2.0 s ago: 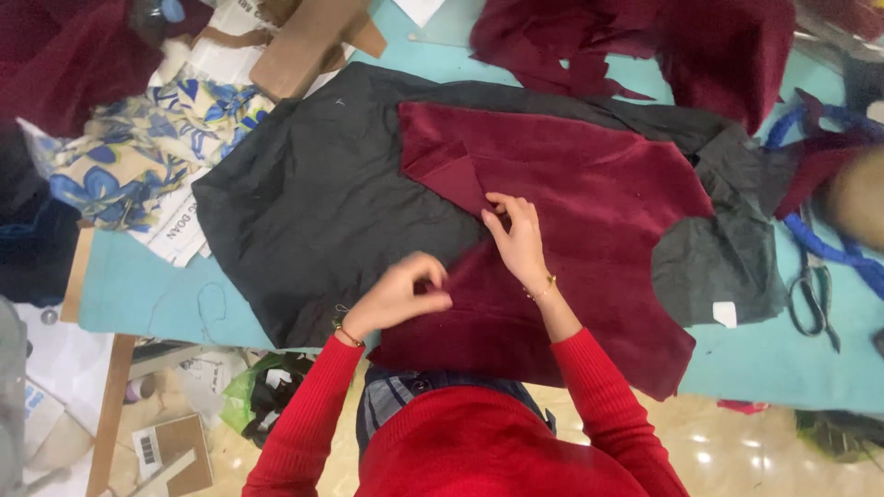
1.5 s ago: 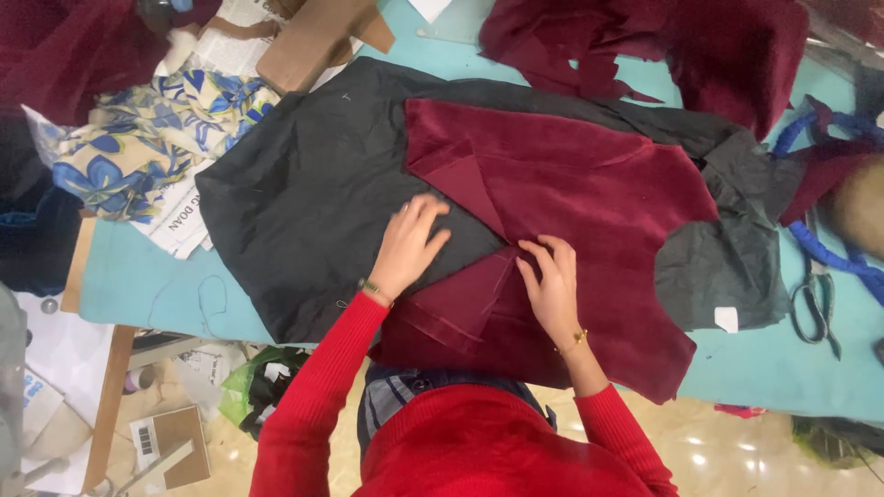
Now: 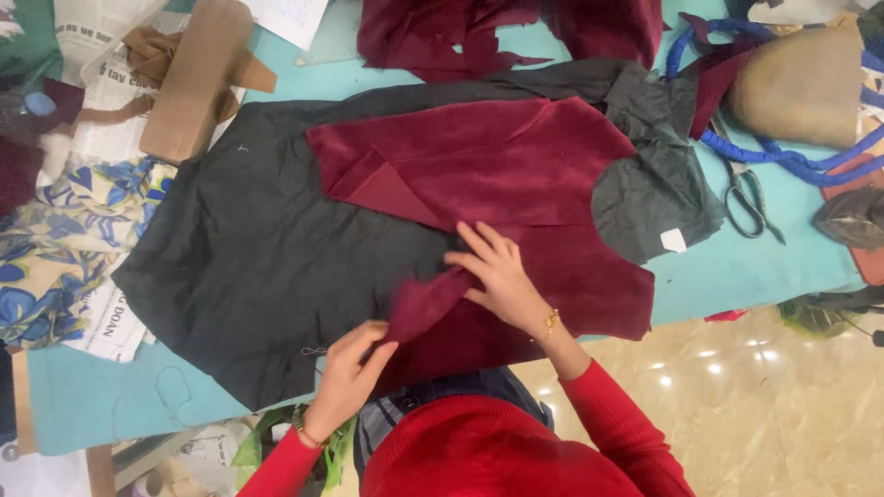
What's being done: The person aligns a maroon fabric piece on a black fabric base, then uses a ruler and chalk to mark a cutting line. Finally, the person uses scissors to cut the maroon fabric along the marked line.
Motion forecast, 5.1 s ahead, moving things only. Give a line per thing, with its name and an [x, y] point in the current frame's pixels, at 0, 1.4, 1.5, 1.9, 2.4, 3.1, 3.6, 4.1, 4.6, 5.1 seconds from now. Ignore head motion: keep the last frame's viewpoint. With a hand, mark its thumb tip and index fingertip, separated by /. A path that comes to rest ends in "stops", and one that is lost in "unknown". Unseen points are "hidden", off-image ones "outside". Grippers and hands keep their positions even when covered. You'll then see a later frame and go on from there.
maroon garment piece: [497, 228] [484, 189] [485, 188] [490, 185] [489, 188] [488, 198] stops
white tailor's chalk: [673, 240] [673, 240] [673, 240] [673, 240] [672, 243] [677, 245] [662, 262] stops
left hand: [394, 343]/[396, 339] [380, 289]/[393, 285] [391, 282]/[393, 273] [439, 286]/[424, 252] [383, 262]/[374, 236] [369, 293]/[352, 266] [370, 297]/[344, 280] [373, 288]/[337, 281] [582, 286]/[563, 248] [584, 269]/[550, 240]
right hand: [467, 292]/[449, 260] [601, 228]/[584, 217] [599, 236]/[584, 221] [646, 237]/[656, 218] [666, 248]/[682, 235] [658, 249]/[679, 238] [665, 257]/[670, 250] [706, 286]/[707, 277] [780, 153]/[777, 141] outside

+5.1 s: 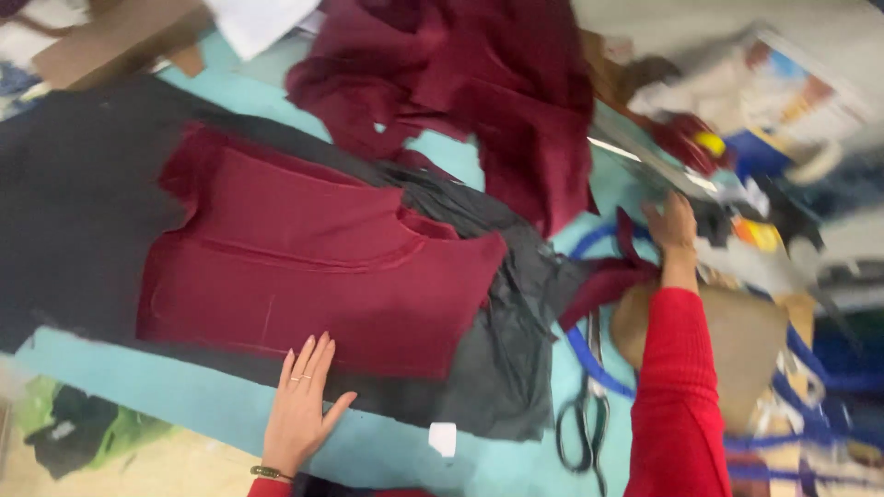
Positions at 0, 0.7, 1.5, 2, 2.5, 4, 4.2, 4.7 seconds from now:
long metal ruler: [656, 166] [656, 166] [430, 268] [305, 324] [217, 326] [163, 336] stops
left hand: [354, 392]/[333, 342] [360, 392]/[336, 344] [262, 342]/[246, 306] [128, 345]/[134, 315] [124, 344]/[122, 300] [133, 357]/[131, 307] stops

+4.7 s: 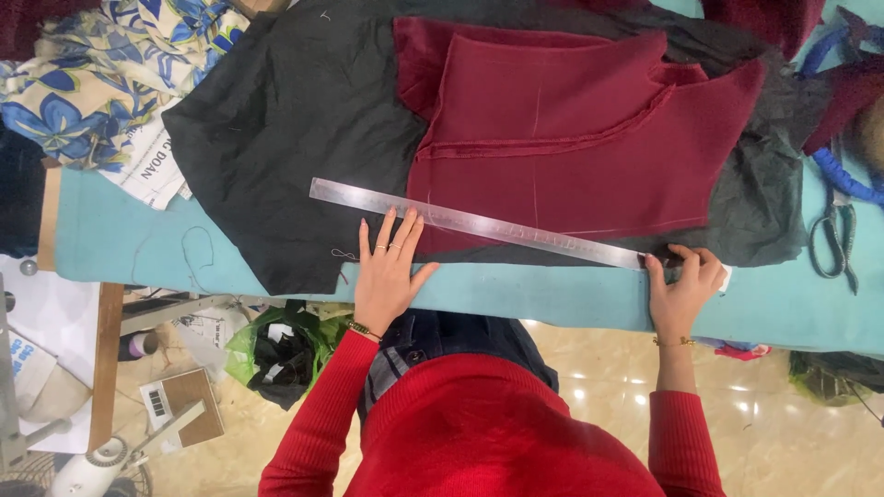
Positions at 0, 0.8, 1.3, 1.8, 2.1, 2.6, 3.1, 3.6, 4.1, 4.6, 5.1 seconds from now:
long metal ruler: [495, 229] [510, 230] [513, 229] [521, 232] [508, 232] stops
white tailor's chalk: [724, 277] [716, 272] [719, 271] [731, 278] [644, 240] [449, 231] [512, 246] [491, 239] [469, 232] [474, 233] [528, 243]
left hand: [439, 262]/[424, 218] [439, 261]/[421, 215] [443, 259]/[426, 216] [437, 220]/[426, 224] [452, 215]/[428, 209] [457, 224]/[421, 205] [458, 224]/[422, 203] [465, 220]/[422, 203] [475, 229]/[424, 202] [474, 231]/[424, 201] [453, 219]/[424, 207]
right hand: [649, 252]/[673, 251] [732, 266]/[754, 262] [711, 267]/[746, 266] [729, 272]/[756, 278] [648, 248]/[673, 228] [437, 244]/[431, 241] [511, 257]/[510, 259] [520, 261]/[507, 253] [470, 246]/[466, 247] [473, 250]/[467, 244] [526, 246]/[524, 234]

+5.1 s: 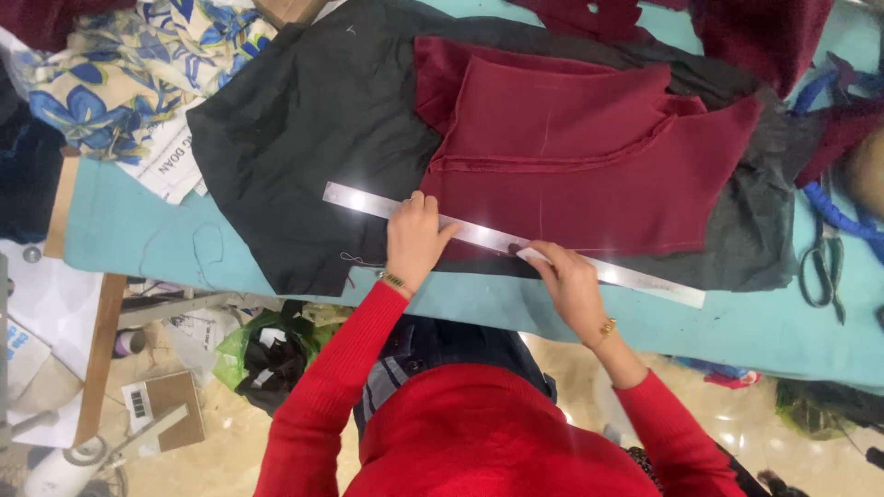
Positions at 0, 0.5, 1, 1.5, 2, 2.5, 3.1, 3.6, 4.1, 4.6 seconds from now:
long metal ruler: [511, 244] [509, 247] [579, 204] [604, 208] stops
white tailor's chalk: [532, 255] [509, 249] [598, 205] [492, 234] [463, 230] [453, 229] [464, 228] [461, 230] [449, 224] [449, 227]
left hand: [459, 230]/[432, 216] [450, 272]/[441, 252] [455, 275]/[443, 253] [479, 281]/[454, 246] [478, 275]/[451, 243] [477, 275]/[451, 244] [477, 275]/[450, 243] [471, 268]/[441, 234] stops
right hand: [529, 258]/[528, 247] [507, 253]/[519, 249] [595, 205]/[602, 198] [491, 238]/[480, 222] [464, 235]/[457, 228] [454, 233]/[446, 226] [463, 231]/[454, 223] [461, 234]/[454, 228] [448, 225]/[444, 216] [446, 228]/[444, 220]

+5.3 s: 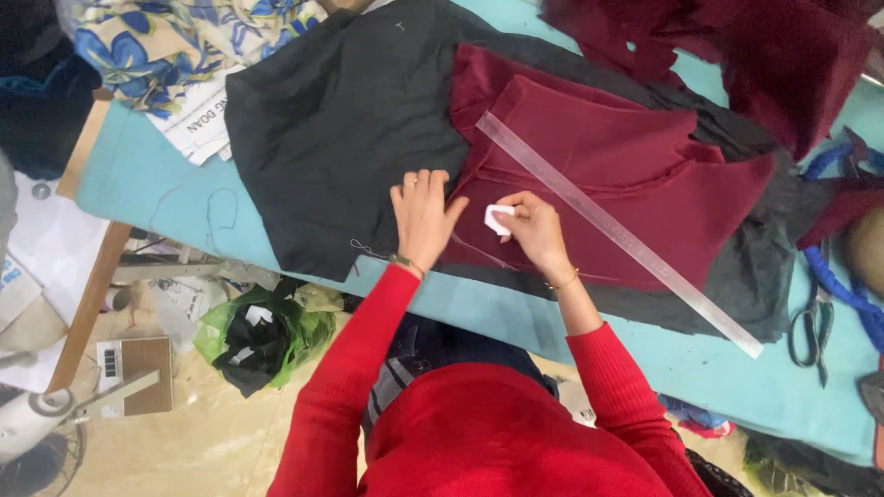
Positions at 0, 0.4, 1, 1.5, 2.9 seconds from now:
white tailor's chalk: [499, 218] [466, 226] [463, 237] [532, 258] [671, 283]
left hand: [466, 202]/[447, 183] [453, 196]/[438, 197] [454, 193]/[439, 197] [455, 194]/[439, 197] [462, 168]/[454, 174]
right hand: [495, 216]/[498, 204] [463, 228]/[459, 219] [465, 236]/[463, 235] [529, 258]/[526, 253] [660, 280]/[670, 283]

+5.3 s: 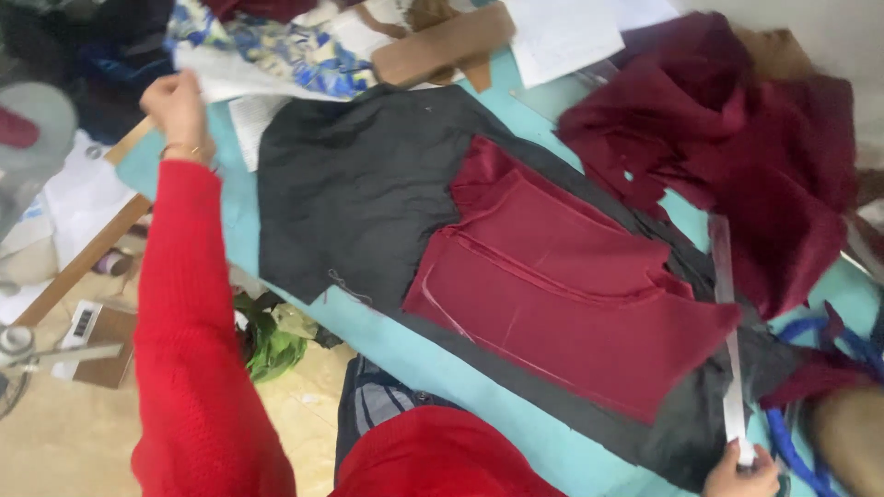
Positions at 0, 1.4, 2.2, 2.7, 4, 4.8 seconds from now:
long metal ruler: [729, 356] [726, 379] [727, 399] [727, 387] stops
newspaper with bold headline: [242, 76] [262, 127] [271, 110] [252, 66] [250, 118] [250, 118]
blue floral fabric: [276, 50] [258, 69] [258, 59] [267, 38] [296, 64] [296, 64]
left hand: [189, 74]/[195, 84] [228, 158]/[219, 150] [216, 112]/[218, 113] [205, 61]/[190, 57] [430, 287]/[433, 264] [442, 216]/[438, 217]
right hand: [736, 436]/[761, 445] [716, 452]/[757, 463] [707, 458]/[742, 472] [705, 450]/[734, 460] [698, 446]/[726, 449] [702, 346]/[708, 352]

